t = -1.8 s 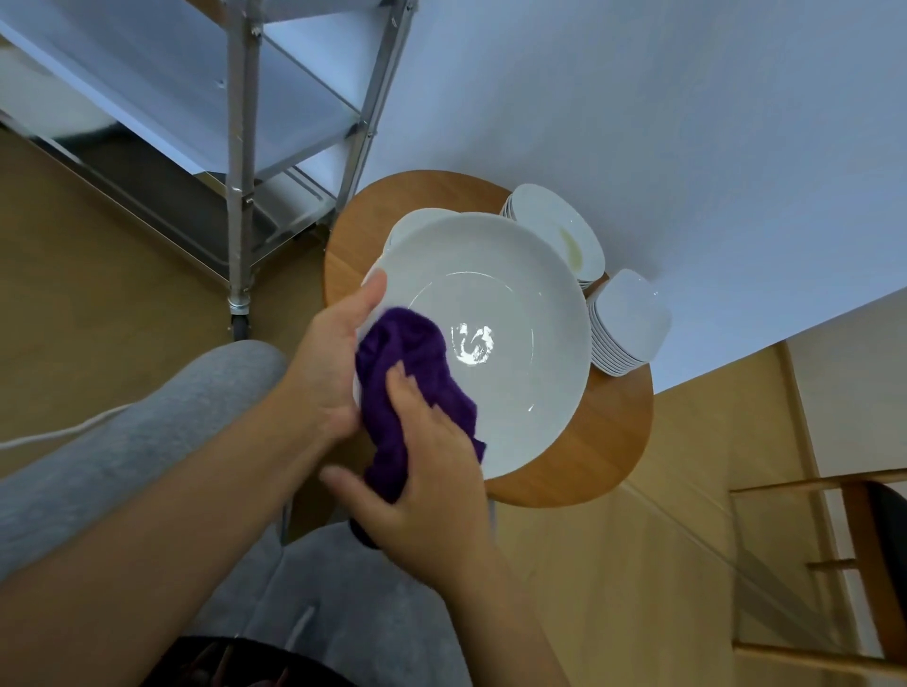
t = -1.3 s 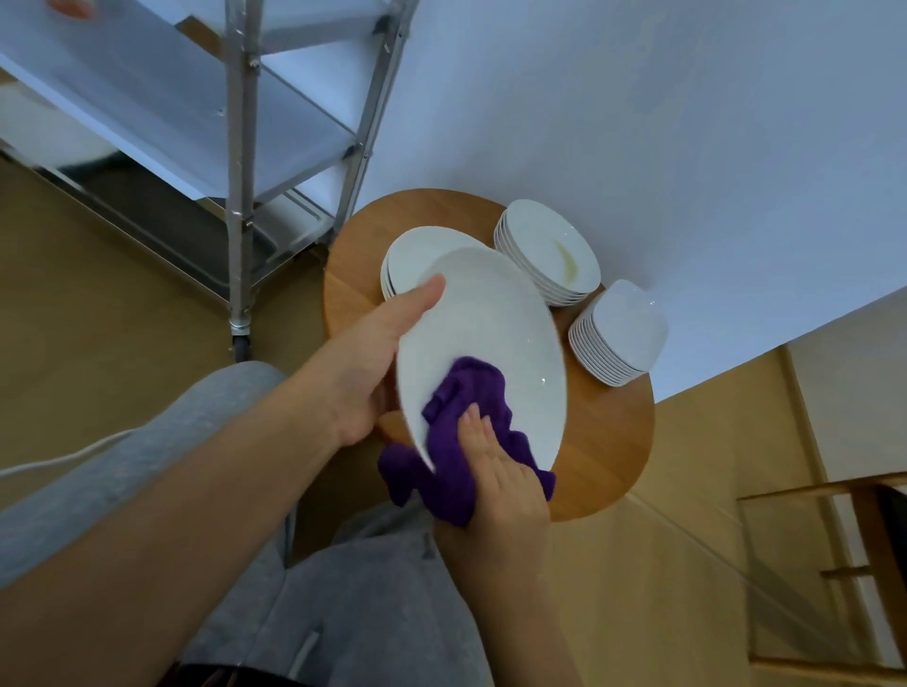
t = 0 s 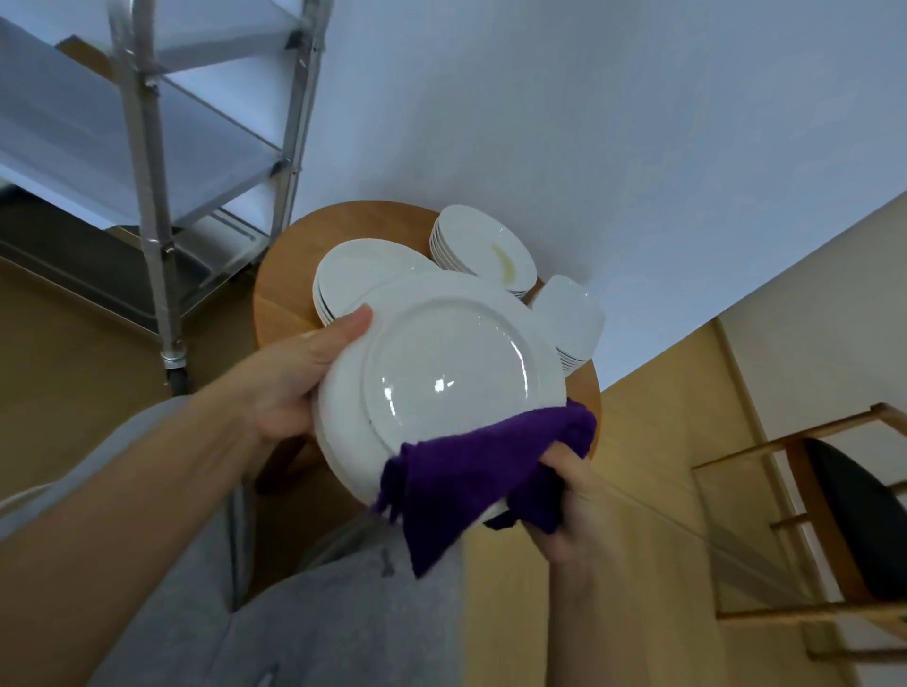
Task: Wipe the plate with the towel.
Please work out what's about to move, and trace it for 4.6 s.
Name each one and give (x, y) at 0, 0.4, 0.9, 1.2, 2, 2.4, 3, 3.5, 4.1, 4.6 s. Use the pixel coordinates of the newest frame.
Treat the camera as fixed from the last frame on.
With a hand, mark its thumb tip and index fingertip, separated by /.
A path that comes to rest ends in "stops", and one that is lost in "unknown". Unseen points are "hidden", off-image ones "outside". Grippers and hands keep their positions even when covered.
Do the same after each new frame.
purple towel: (482, 467) (480, 419) (487, 400) (498, 419) (494, 425) (473, 422) (496, 357) (554, 435) (431, 428) (426, 388)
round white plate: (442, 390) (447, 419) (444, 418) (449, 454) (447, 464) (431, 499) (419, 437) (417, 389) (405, 360) (414, 346)
left hand: (374, 318)/(396, 327) (369, 339)/(394, 371) (368, 373)/(373, 382) (383, 369)/(407, 370) (383, 353)/(413, 380) (426, 356)/(445, 397) (415, 336)/(398, 362) (394, 305)/(375, 327) (369, 286)/(359, 313) (392, 281)/(385, 293)
right hand: (516, 453)/(514, 424) (516, 405)/(507, 393) (514, 398)/(513, 392) (541, 398)/(518, 396) (525, 394)/(514, 389) (484, 351)/(479, 380) (469, 380)/(493, 305) (578, 403)/(582, 384) (412, 439)/(428, 409) (402, 395)/(415, 368)

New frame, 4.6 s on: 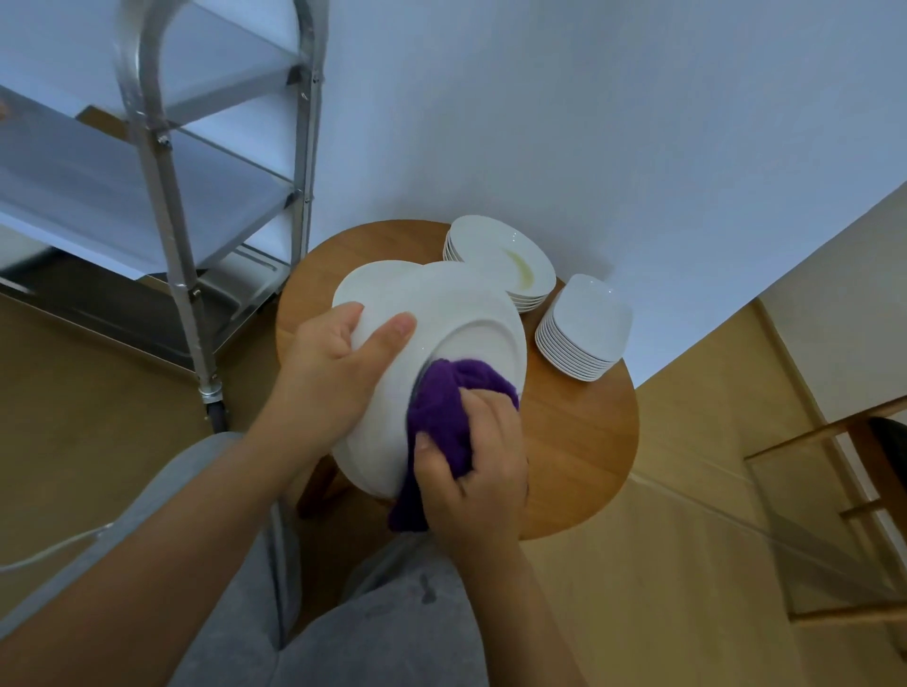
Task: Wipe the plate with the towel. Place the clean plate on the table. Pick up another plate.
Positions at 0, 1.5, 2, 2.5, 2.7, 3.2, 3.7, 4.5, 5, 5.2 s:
purple towel: (448, 415) (489, 410) (509, 354) (510, 350) (528, 349) (538, 472) (594, 494) (375, 445) (456, 354) (470, 396)
round white plate: (429, 375) (419, 307) stops
round white plate: (503, 255) (503, 255) (505, 251) (507, 245) (521, 236) (518, 352) (434, 424) (461, 447) (424, 452) (406, 431)
left hand: (402, 310)/(397, 323) (454, 338)/(446, 335) (479, 249)/(457, 256) (470, 232)/(471, 233) (476, 233)/(473, 234) (455, 295)/(435, 317) (353, 358)/(377, 354) (361, 362)/(415, 398) (361, 388)/(390, 377) (331, 370)/(370, 360)
right hand: (423, 425)/(435, 394) (522, 371)/(515, 376) (533, 315)/(526, 322) (538, 314)/(526, 322) (572, 319)/(559, 327) (566, 411)/(562, 398) (621, 438)/(618, 443) (323, 505)/(348, 414) (427, 393)/(448, 326) (455, 441)/(470, 367)

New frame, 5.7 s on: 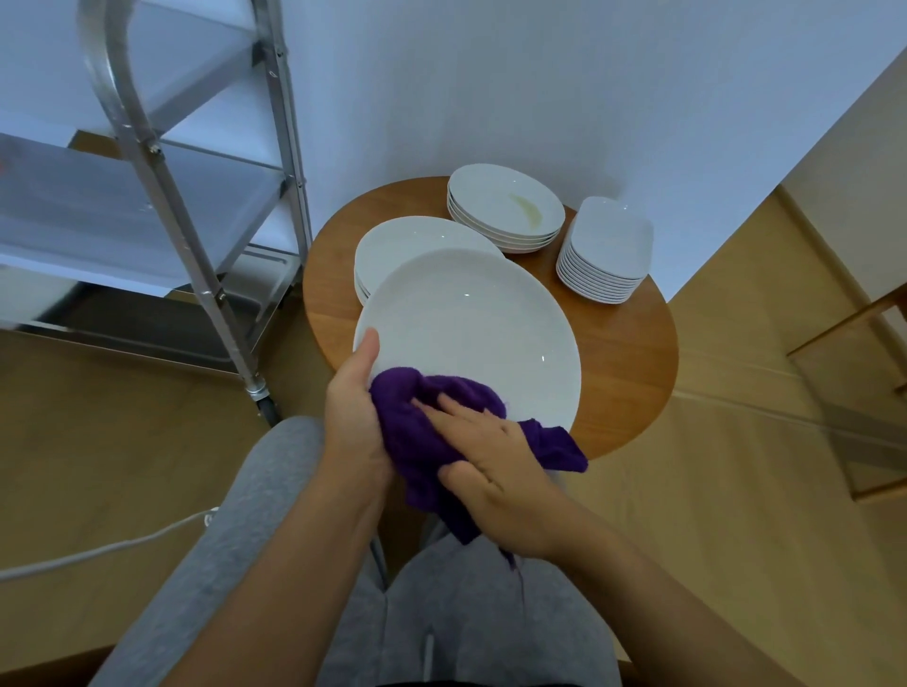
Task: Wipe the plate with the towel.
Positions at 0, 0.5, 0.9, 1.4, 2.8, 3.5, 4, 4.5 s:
purple towel: (432, 425) (580, 339) (439, 365) (519, 376) (613, 334) (548, 303) (538, 358) (597, 354)
round white plate: (468, 354) (482, 378) (498, 391) (458, 376) (432, 369) (466, 371) (487, 283) (492, 353)
left hand: (376, 333)/(416, 333) (397, 339)/(433, 324) (396, 345)/(447, 334) (363, 330)/(404, 311) (415, 367)/(368, 315) (454, 396)/(421, 302) (485, 323)/(419, 269) (423, 284)/(459, 272)
right hand: (436, 451)/(395, 403) (605, 335)/(584, 332) (415, 415)/(409, 350) (535, 414)/(505, 372) (625, 300)/(599, 296) (507, 308)/(528, 226) (566, 313)/(578, 310) (592, 298)/(592, 298)

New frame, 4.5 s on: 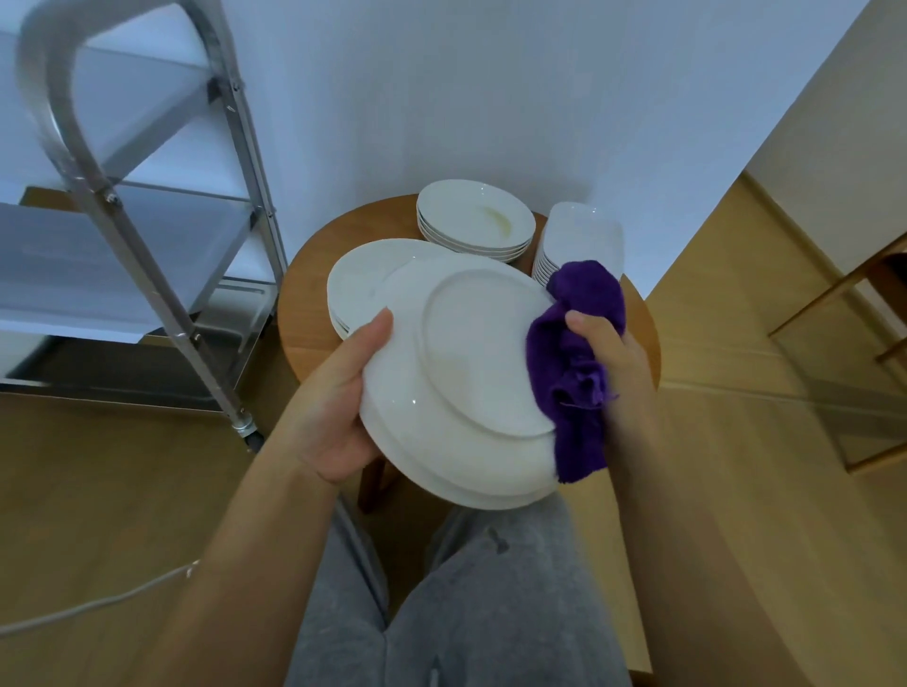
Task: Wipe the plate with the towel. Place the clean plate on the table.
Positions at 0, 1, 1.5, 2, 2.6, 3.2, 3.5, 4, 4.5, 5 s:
purple towel: (574, 368) (489, 423) (464, 370) (465, 354) (555, 366) (528, 367) (527, 359) (525, 328) (529, 325) (532, 297)
round white plate: (468, 380) (454, 330) (417, 346) (415, 322) (410, 271) stops
round white plate: (476, 214) (476, 214) (476, 214) (476, 214) (476, 214) (476, 214) (476, 214) (478, 215) (474, 210) (526, 196)
left hand: (389, 319)/(425, 302) (430, 305)/(419, 311) (416, 326)/(432, 330) (389, 287)/(393, 266) (464, 309)/(481, 270) (462, 339)/(463, 312) (474, 296)/(464, 280) (446, 217)/(418, 224) (428, 207)/(431, 202) (444, 198)/(444, 200)
right hand: (563, 313)/(563, 313) (473, 427)/(474, 400) (442, 388)/(429, 362) (451, 357)/(440, 334) (599, 317)/(600, 321) (551, 316)/(548, 317) (547, 310)/(545, 312) (536, 288)/(532, 291) (540, 288)/(539, 291) (591, 236)/(559, 231)

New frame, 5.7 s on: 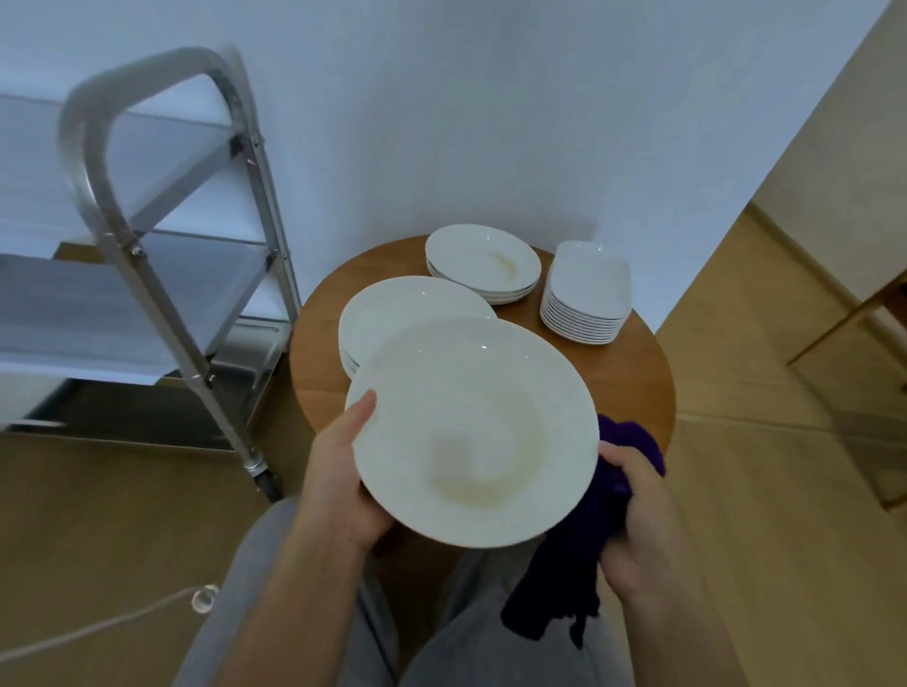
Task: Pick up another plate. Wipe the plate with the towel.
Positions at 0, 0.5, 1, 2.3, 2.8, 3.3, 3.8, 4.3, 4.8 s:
purple towel: (584, 531) (464, 548) (434, 499) (479, 417) (426, 520) (414, 503) (557, 497) (618, 436) (490, 435)
round white plate: (473, 432) (479, 470) (476, 454) (490, 466) (421, 436) (434, 445) (491, 379) (436, 404) (462, 521)
left hand: (383, 392)/(399, 382) (379, 436)/(422, 424) (369, 430)/(416, 407) (380, 432)/(432, 409) (314, 423)/(378, 401) (341, 409)/(379, 405) (399, 415)/(384, 411) (407, 415)/(366, 358) (466, 502)/(466, 416)
right hand: (581, 447)/(571, 432) (448, 637)/(407, 546) (384, 470)/(390, 381) (438, 413)/(498, 355) (404, 644)/(396, 486) (390, 615)/(383, 463) (517, 453)/(540, 390) (607, 393)/(591, 377) (484, 492)/(432, 361)

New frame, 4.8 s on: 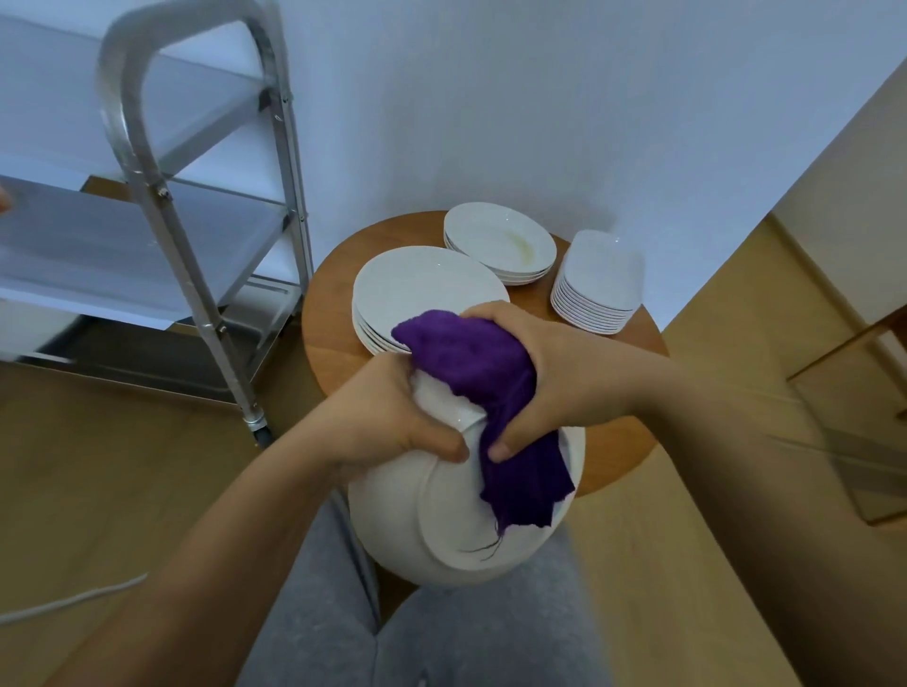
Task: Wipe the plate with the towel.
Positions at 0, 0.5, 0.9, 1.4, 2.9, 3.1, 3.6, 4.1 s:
purple towel: (496, 397) (565, 361) (592, 372) (595, 375) (585, 333) (610, 347) (589, 352) (574, 358)
round white plate: (461, 475) (466, 360) (480, 390) (482, 409) (468, 352) (454, 276) (438, 288) (434, 293)
left hand: (467, 456)/(475, 377) (446, 387)/(424, 306) (398, 293)/(450, 304) (417, 347)/(439, 323) (413, 319)/(407, 295) (461, 292)/(444, 277) (475, 321)/(490, 291) (480, 350)/(476, 324)
right hand: (485, 448)/(448, 322) (537, 354)/(580, 273) (568, 362)/(560, 340) (571, 376)/(575, 354) (553, 346)/(569, 337) (592, 349)/(612, 345) (567, 359)/(632, 339) (563, 364)/(596, 338)

